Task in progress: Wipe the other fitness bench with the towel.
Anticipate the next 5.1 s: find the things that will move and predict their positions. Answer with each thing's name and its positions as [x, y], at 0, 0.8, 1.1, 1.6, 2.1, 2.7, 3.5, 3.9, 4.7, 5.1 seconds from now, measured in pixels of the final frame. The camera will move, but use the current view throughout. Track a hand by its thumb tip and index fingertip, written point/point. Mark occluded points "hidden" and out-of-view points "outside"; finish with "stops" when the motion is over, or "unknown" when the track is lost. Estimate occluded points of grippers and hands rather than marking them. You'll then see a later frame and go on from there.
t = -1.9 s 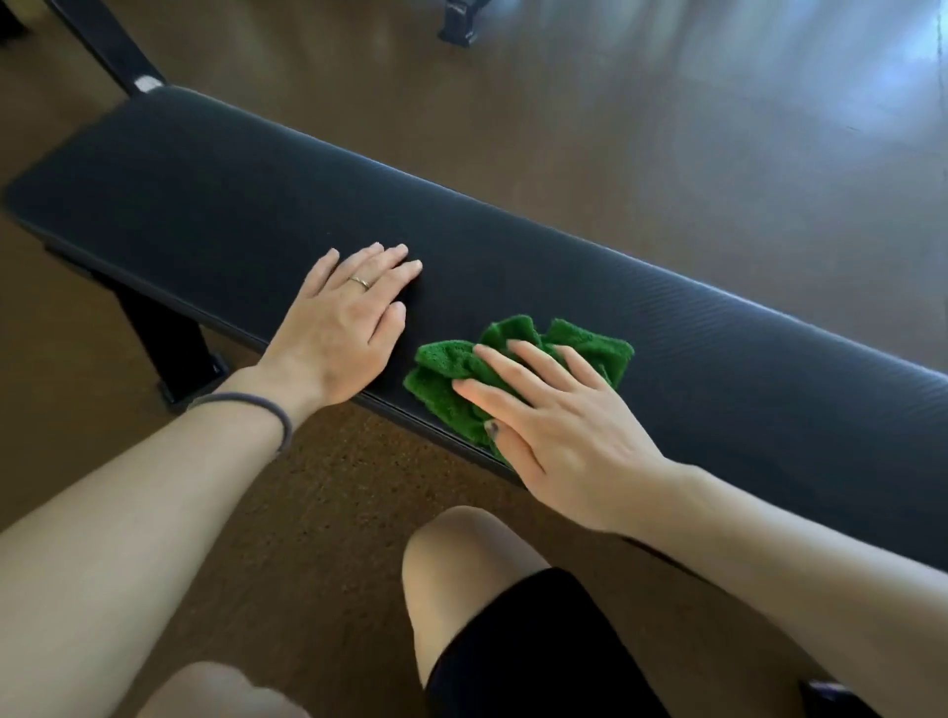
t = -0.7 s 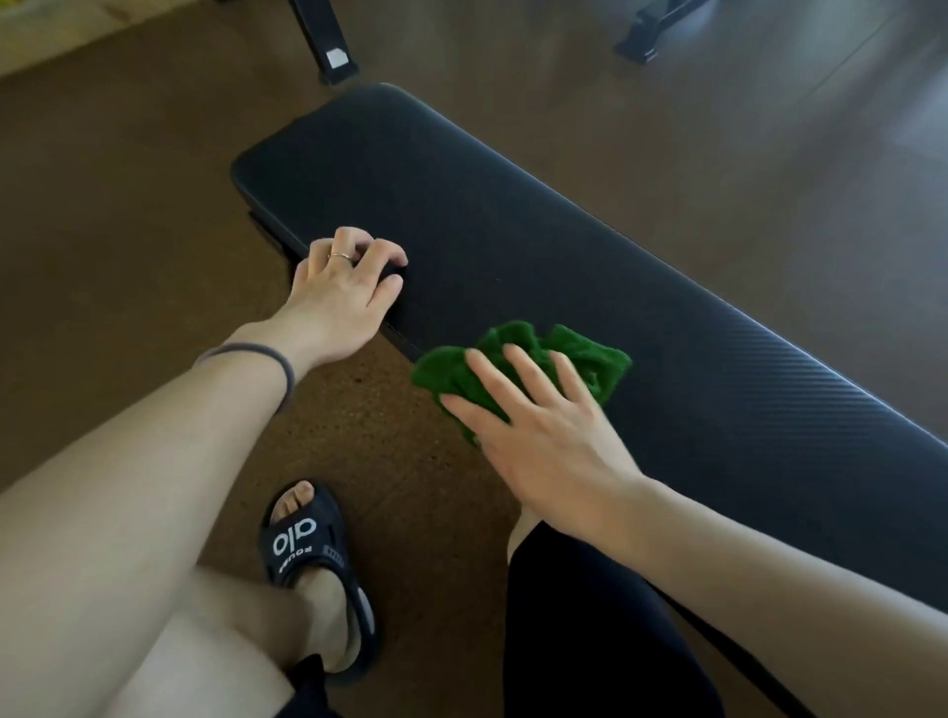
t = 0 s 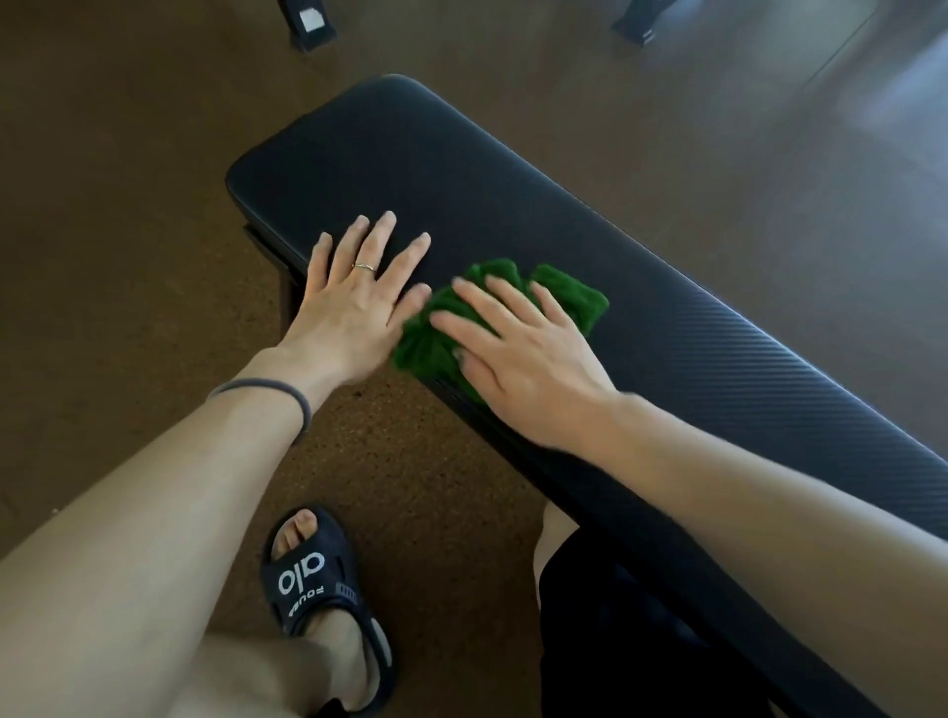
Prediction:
green towel: [496, 318] [516, 294] [594, 212] [646, 265] [649, 288] [540, 279] [371, 203] [342, 217] [351, 160] [365, 92]
left hand: [414, 279]/[421, 233] [411, 271]/[418, 232] [409, 268]/[415, 231] [407, 269]/[416, 233] [410, 269]/[418, 233] [412, 270]/[419, 233] [275, 149]/[294, 118] [276, 159]/[293, 122] [269, 159]/[274, 123] [266, 141]/[268, 127]
right hand: [462, 342]/[441, 304] [483, 346]/[471, 299] [591, 210]/[580, 190] [627, 268]/[620, 236] [619, 312]/[602, 278] [506, 312]/[484, 274] [336, 245]/[336, 210] [302, 269]/[285, 217] [309, 185]/[322, 154] [310, 97]/[316, 95]

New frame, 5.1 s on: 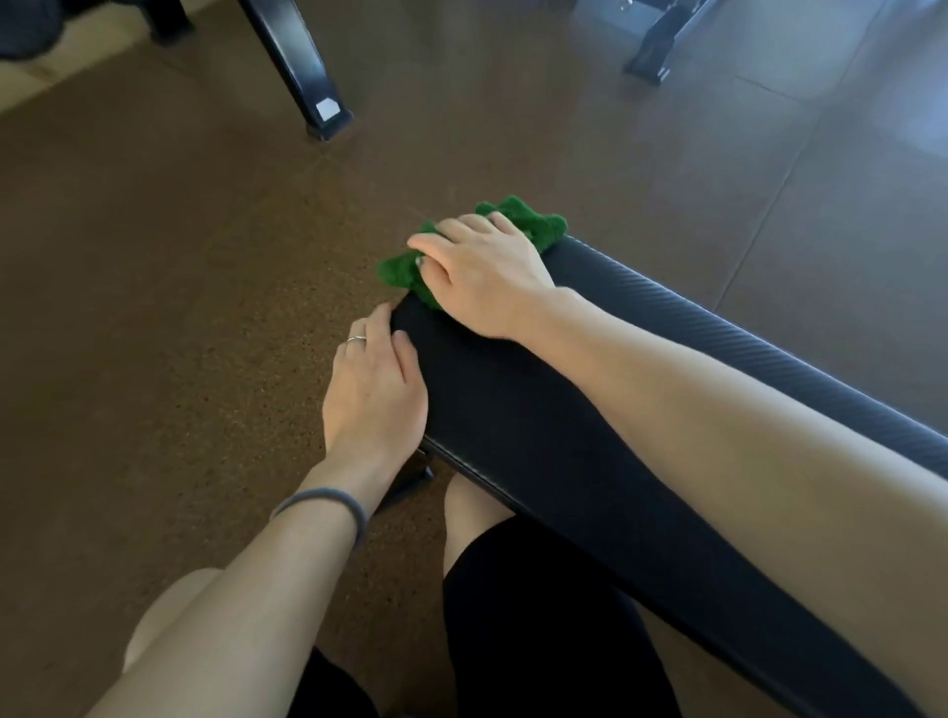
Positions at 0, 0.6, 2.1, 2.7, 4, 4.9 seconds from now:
green towel: [481, 240] [595, 264] [502, 244] [425, 351] [442, 312] outside
left hand: [394, 323]/[381, 297] [400, 332]/[387, 315] [373, 326]/[394, 311] [307, 373]/[367, 368] [311, 378]/[368, 384] unknown
right hand: [428, 260]/[420, 245] [561, 277]/[572, 241] [419, 277]/[423, 268] [393, 428]/[361, 390] [383, 354]/[379, 345] outside

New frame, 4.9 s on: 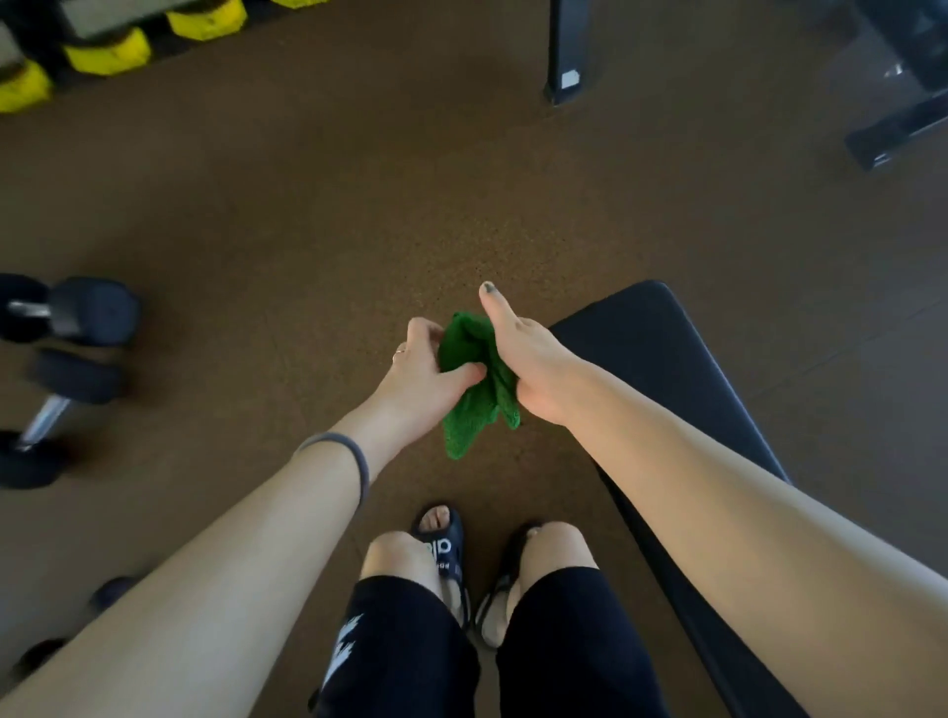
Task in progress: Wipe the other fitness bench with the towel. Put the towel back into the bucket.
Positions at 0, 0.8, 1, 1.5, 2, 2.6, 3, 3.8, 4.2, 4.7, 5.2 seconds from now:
green towel: [477, 382] [87, 490] outside outside outside outside hidden outside hidden hidden hidden
left hand: [476, 360]/[453, 345] outside outside outside outside unknown
right hand: [467, 292]/[457, 337] [198, 390]/[223, 370] outside/[75, 379] outside outside outside unknown

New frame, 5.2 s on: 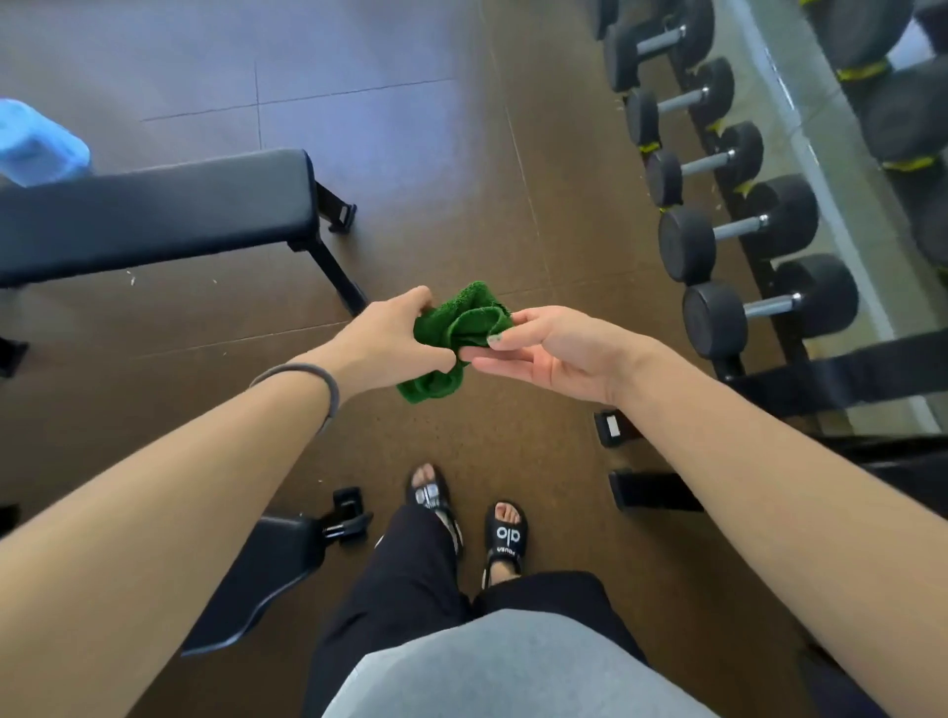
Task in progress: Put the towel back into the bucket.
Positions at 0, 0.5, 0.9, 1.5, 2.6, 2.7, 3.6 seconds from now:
green towel: [456, 338] [357, 121] outside outside outside outside outside
left hand: [446, 349]/[431, 325] [365, 110]/[357, 111] outside outside outside outside outside
right hand: [491, 340]/[474, 323] [379, 84]/[394, 111] outside outside outside outside outside

